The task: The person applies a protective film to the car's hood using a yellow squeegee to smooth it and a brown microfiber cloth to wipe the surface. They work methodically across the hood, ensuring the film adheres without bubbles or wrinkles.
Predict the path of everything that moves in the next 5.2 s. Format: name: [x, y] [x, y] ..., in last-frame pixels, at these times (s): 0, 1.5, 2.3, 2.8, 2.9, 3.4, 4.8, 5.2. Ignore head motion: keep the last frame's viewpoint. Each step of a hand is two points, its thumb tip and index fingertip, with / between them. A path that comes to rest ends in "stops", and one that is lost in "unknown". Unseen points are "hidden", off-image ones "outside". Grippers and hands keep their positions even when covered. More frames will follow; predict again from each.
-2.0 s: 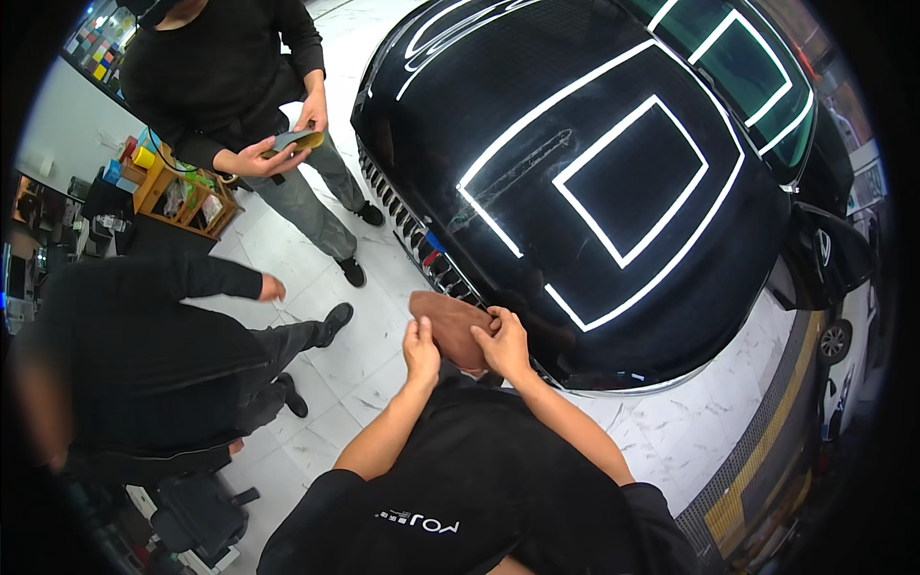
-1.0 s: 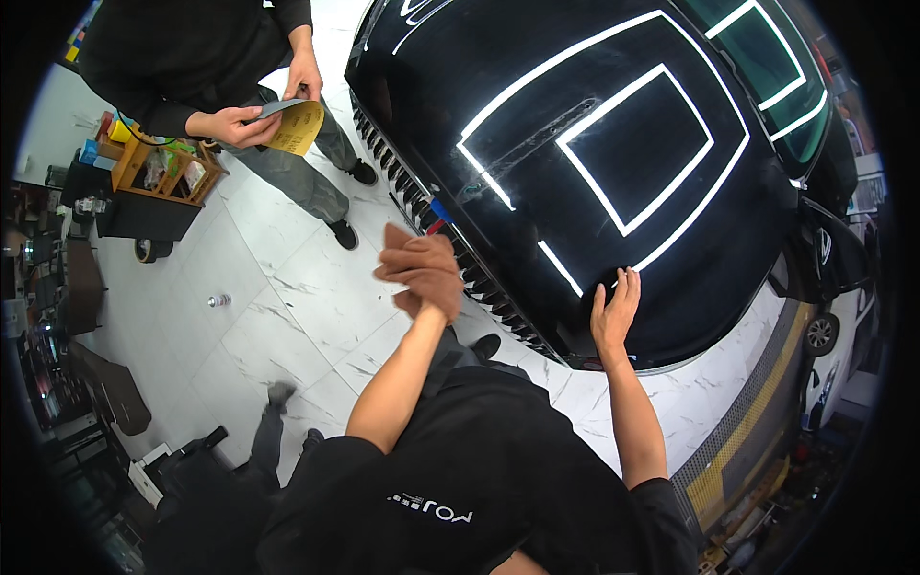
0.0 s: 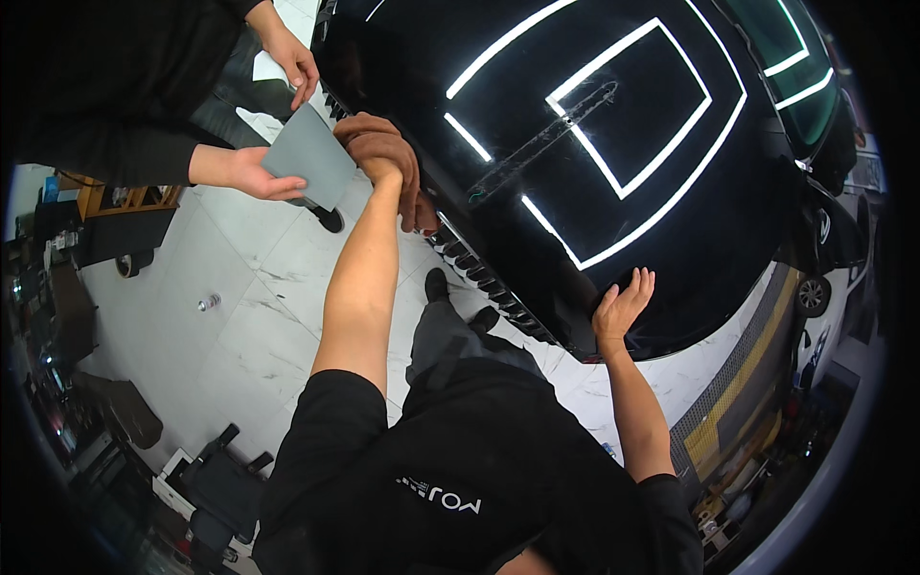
brown microfiber cloth: [388, 161] [534, 399] [538, 406] [585, 412] [569, 397] [558, 416] [589, 448] [556, 429]
left hand: [358, 143]/[351, 143] [545, 407]/[544, 389] [503, 376]/[505, 368] [574, 413]/[575, 398] [582, 415]/[582, 407] [550, 405]/[552, 382] [617, 470]/[634, 455] [549, 399]/[562, 403]
right hand: [615, 286]/[637, 269] [550, 405]/[545, 390] [577, 432]/[569, 427] [614, 422]/[620, 403] [570, 399]/[548, 382] [566, 423]/[544, 427] [618, 434]/[598, 427] [582, 438]/[585, 419]

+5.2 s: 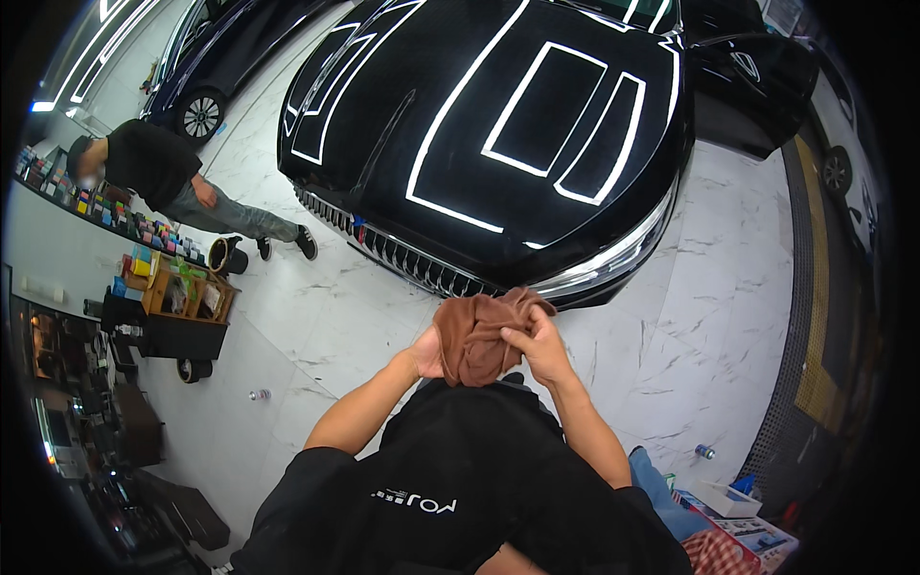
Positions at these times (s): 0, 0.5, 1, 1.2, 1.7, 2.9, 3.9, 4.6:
brown microfiber cloth: [483, 336] [486, 309] [521, 218] [506, 214] [412, 346] [411, 256] [604, 93] [526, 38]
left hand: [459, 305]/[491, 318] [428, 307]/[445, 286] [431, 278]/[427, 261] [407, 364]/[407, 361] [378, 391]/[384, 392] [372, 240]/[397, 246] [373, 260]/[385, 275] [376, 267]/[386, 278]
right hand: [504, 329]/[504, 312] [575, 297]/[571, 288] [557, 191]/[586, 179] [499, 189]/[528, 160] [405, 343]/[405, 339] [423, 286]/[426, 276] [592, 118]/[595, 120] [548, 59]/[545, 56]

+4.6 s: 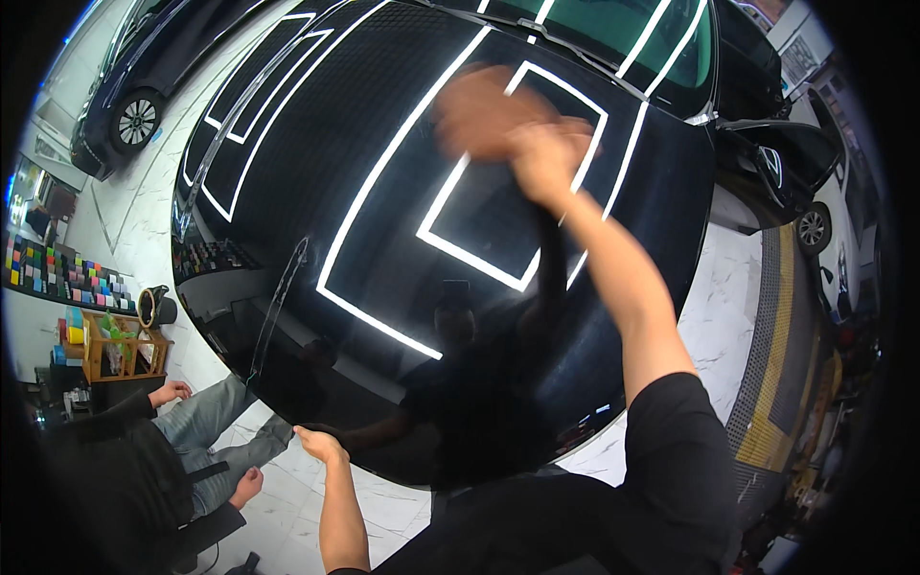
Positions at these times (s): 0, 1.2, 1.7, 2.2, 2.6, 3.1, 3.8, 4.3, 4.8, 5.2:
brown microfiber cloth: [503, 121] [560, 63] [683, 166] [565, 321] [564, 394] [660, 293] [633, 319] [678, 175] [679, 131] [685, 187]
left hand: [294, 426]/[307, 422] [304, 447]/[308, 448] [306, 439]/[309, 438] [289, 411]/[299, 414] [326, 436]/[334, 434] [389, 471]/[399, 456] [404, 472]/[420, 458] [459, 466]/[466, 452] [556, 419]/[569, 405] [575, 403]/[582, 394]
right hand: [531, 165]/[528, 155] [552, 70]/[552, 62] [675, 177]/[684, 168] [548, 363]/[557, 330] [577, 409]/[575, 386] [637, 320]/[651, 297] [639, 336]/[650, 306] [687, 172]/[689, 169] [690, 133]/[694, 132] [695, 187]/[695, 189]

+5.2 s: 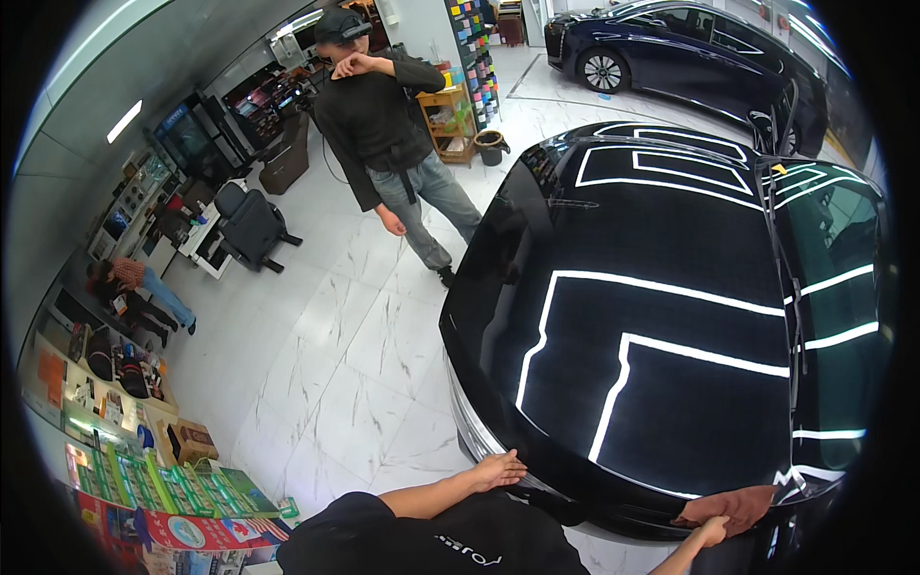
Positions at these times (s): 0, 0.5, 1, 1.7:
brown microfiber cloth: [727, 509] [628, 502] [516, 459] [530, 463]
left hand: [515, 449]/[520, 461] [428, 430]/[433, 432] [446, 406]/[470, 395] [523, 473]/[527, 426]
right hand: [730, 516]/[727, 523] [628, 507]/[626, 503] [540, 473]/[529, 464] [548, 477]/[532, 461]

